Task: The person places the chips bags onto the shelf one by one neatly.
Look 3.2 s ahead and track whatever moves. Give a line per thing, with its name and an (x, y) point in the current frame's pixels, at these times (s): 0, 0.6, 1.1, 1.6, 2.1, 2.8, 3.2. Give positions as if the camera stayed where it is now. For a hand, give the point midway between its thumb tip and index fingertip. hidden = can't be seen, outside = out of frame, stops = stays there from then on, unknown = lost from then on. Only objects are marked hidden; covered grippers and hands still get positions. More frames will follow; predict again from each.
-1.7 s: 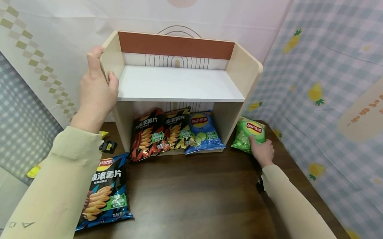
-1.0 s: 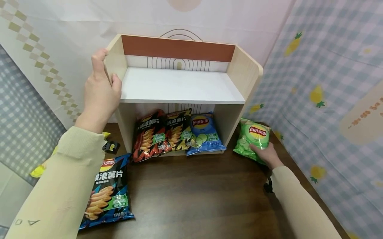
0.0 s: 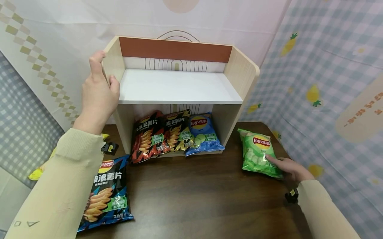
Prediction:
green Lay's chips bag: (259, 153) (258, 151) (256, 149) (257, 147) (274, 133) (297, 114) (288, 99)
right hand: (274, 158) (270, 158) (265, 155) (269, 151) (284, 141) (306, 126) (298, 113)

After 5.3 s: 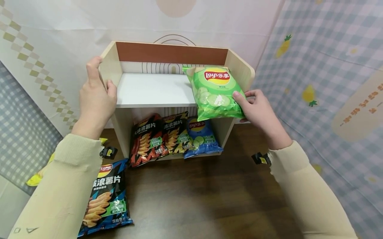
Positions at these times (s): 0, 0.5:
right hand: (241, 94) (234, 101)

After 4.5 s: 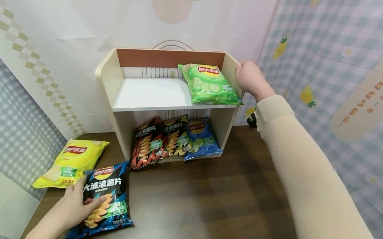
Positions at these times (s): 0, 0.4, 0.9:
left hand: (95, 185) (92, 191) (91, 194)

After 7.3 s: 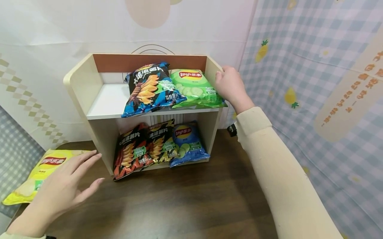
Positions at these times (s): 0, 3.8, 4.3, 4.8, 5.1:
yellow Lay's chips bag: (43, 172) hidden hidden (68, 206) (84, 195)

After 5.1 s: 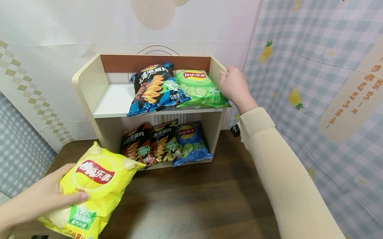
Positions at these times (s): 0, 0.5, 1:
yellow Lay's chips bag: (90, 191) (107, 161) (113, 111)
left hand: (88, 181) (98, 154) (104, 111)

